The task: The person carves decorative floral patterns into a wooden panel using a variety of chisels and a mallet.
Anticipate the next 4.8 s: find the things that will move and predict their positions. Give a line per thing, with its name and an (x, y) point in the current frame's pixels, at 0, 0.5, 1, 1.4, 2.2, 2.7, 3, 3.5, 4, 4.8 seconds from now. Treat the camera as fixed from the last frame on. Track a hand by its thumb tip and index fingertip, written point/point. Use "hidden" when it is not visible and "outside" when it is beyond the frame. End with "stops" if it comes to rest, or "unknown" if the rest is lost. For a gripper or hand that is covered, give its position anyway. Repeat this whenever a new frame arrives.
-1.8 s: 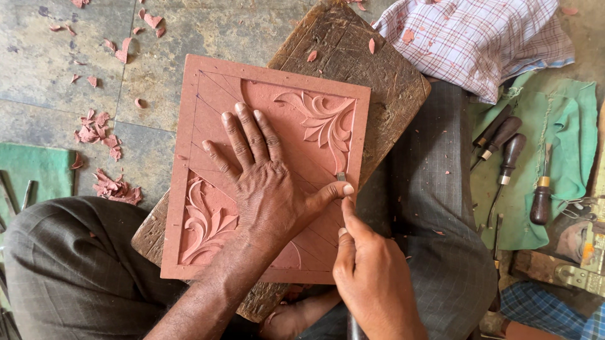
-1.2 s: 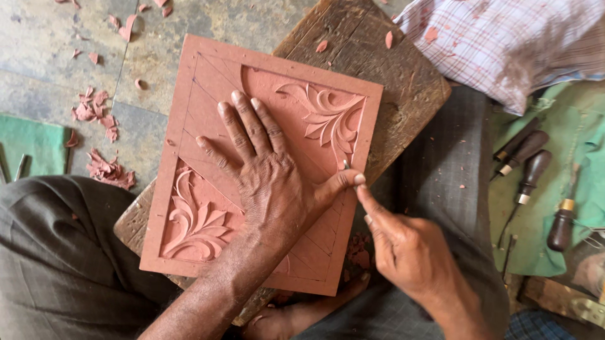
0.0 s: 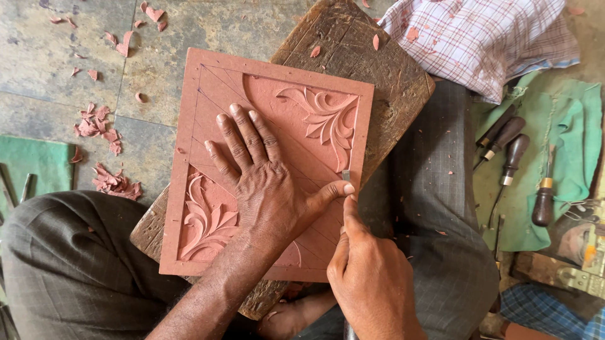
flat steel chisel with dark wooden handle: (349, 250) (352, 250) (367, 231) (377, 183) (350, 245) (372, 229) (386, 212) (374, 161) (369, 219) (379, 208)
left hand: (350, 191)/(247, 116) (351, 190)/(248, 116) (353, 182)/(244, 116) (343, 179)/(241, 114) (349, 187)/(247, 117) (356, 180)/(249, 118) (359, 174)/(246, 118) (310, 151)/(232, 114) (349, 182)/(246, 113) (353, 173)/(246, 114)
right hand: (343, 234)/(352, 192) (343, 235)/(352, 194) (357, 225)/(353, 187) (368, 178)/(358, 150) (347, 235)/(350, 187) (362, 222)/(358, 180) (378, 212)/(362, 176) (371, 161)/(358, 131) (358, 220)/(355, 178) (373, 208)/(354, 170)

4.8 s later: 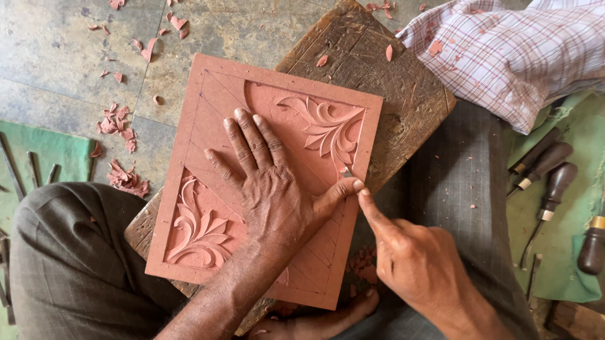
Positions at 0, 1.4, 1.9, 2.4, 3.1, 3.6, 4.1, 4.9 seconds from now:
flat steel chisel with dark wooden handle: (386, 229) (372, 217) (380, 228) (371, 242) (372, 240) (373, 221) (374, 228) (379, 219)
left hand: (359, 190)/(252, 121) (338, 177)/(244, 122) (337, 203)/(234, 140) (343, 199)/(236, 139) (345, 200)/(235, 136) (336, 186)/(233, 133) stops
right hand: (381, 229)/(362, 186) (366, 217)/(349, 175) (371, 222)/(370, 179) (361, 248)/(356, 204) (367, 247)/(357, 196) (366, 223)/(348, 179) (363, 230)/(350, 184) (372, 224)/(350, 182)

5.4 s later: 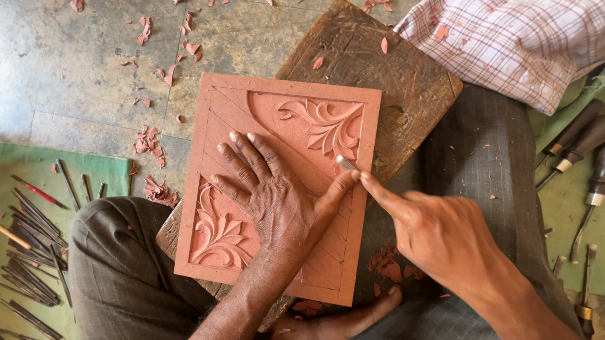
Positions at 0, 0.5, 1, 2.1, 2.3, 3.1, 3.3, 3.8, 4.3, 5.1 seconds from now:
flat steel chisel with dark wooden handle: (399, 208) (398, 206) (397, 200) (408, 234) (406, 222) (421, 199) (437, 211) (457, 213) (402, 261) (385, 269)
left hand: (353, 180)/(249, 139) (354, 178)/(250, 139) (352, 180)/(251, 138) (370, 252)/(367, 190) (370, 254)/(363, 186) (382, 269)/(380, 215) (387, 269)/(387, 211) (386, 253)/(376, 199) (377, 210)/(267, 149) (374, 207)/(272, 153)
right hand: (402, 212)/(365, 169) (393, 208)/(365, 170) (394, 202)/(365, 161) (397, 232)/(384, 194) (398, 223)/(379, 181) (424, 201)/(389, 161) (448, 218)/(395, 178) (450, 219)/(402, 181) (393, 256)/(397, 208) (379, 251)/(381, 216)

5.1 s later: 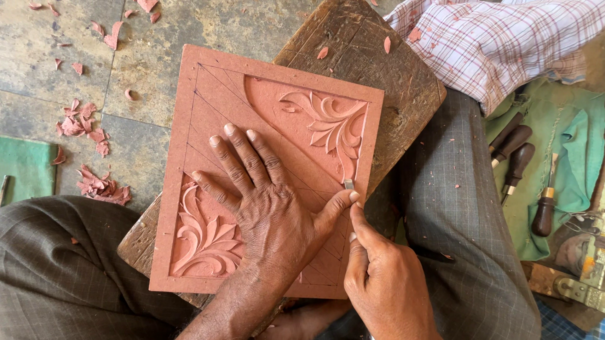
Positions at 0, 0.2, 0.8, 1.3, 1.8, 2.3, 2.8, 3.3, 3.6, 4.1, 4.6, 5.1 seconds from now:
flat steel chisel with dark wooden handle: (359, 253) (359, 253) (358, 253) (360, 253) (362, 238) (359, 251) (364, 244) (368, 230) (391, 230) (399, 238) (412, 263) (481, 320)
left hand: (353, 197)/(249, 140) (351, 195)/(248, 139) (353, 200)/(245, 138) (353, 196)/(248, 138) (353, 189)/(245, 137) (353, 199)/(247, 138) (354, 197)/(247, 136) (347, 185)/(245, 133) (344, 172)/(247, 120) (346, 245)/(345, 198) (335, 233)/(331, 184) (318, 216)/(320, 170)
right hand: (355, 236)/(354, 204) (354, 234)/(354, 204) (354, 237)/(353, 208) (358, 237)/(355, 205) (358, 229)/(359, 192) (355, 236)/(355, 205) (356, 231)/(356, 199) (361, 222)/(367, 182) (385, 223)/(396, 184) (397, 240)/(408, 207) (415, 267)/(428, 230) (492, 311)/(498, 298)

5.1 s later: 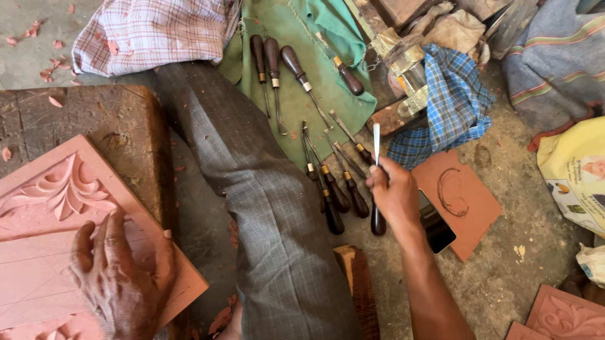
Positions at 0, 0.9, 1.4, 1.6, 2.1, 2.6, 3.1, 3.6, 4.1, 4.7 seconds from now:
flat steel chisel with dark wooden handle: (377, 179) (338, 109) (324, 110) (319, 110) stops
wide-tipped gouge with dark wooden handle: (358, 145) hidden hidden (357, 143) (307, 124) (183, 187) (187, 188) (176, 188) (151, 182) (177, 192)
left hand: (158, 238)/(111, 211) (161, 237)/(110, 212) (166, 223)/(134, 207) (157, 229)/(135, 216) (126, 212)/outside (133, 193)/outside (133, 194)/outside (127, 193)/outside (121, 191)/outside (131, 190)/outside
right hand: (372, 167)/(372, 154) (331, 101)/(327, 88) (351, 175)/(363, 169) (353, 167)/(362, 156) (299, 142)/(289, 114) (192, 190)/(146, 183) (196, 192)/(152, 182) (191, 192)/(145, 182) (163, 186)/(125, 168) (191, 192)/(144, 183)

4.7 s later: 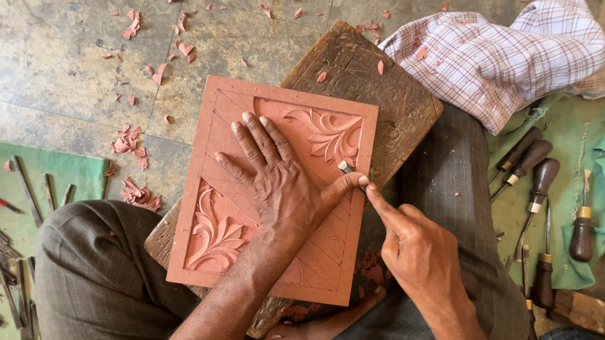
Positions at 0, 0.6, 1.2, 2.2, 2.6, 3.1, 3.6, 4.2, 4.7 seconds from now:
wide-tipped gouge with dark wooden handle: (386, 213) (385, 214) (380, 210) (382, 212) (384, 212) (381, 210) (386, 189) (380, 213) (379, 213)
left hand: (363, 183)/(261, 124) (363, 182)/(262, 123) (362, 176)/(262, 123) (362, 186)/(260, 119) (363, 186)/(260, 118) (363, 181)/(258, 116) (359, 168)/(259, 114) (361, 184)/(260, 110) (361, 183)/(260, 111)
right hand: (393, 223)/(373, 185) (392, 226)/(370, 185) (384, 218)/(366, 182) (389, 225)/(369, 184) (391, 226)/(369, 185) (389, 227)/(368, 182) (383, 204)/(381, 165) (387, 229)/(368, 182) (387, 231)/(368, 180)

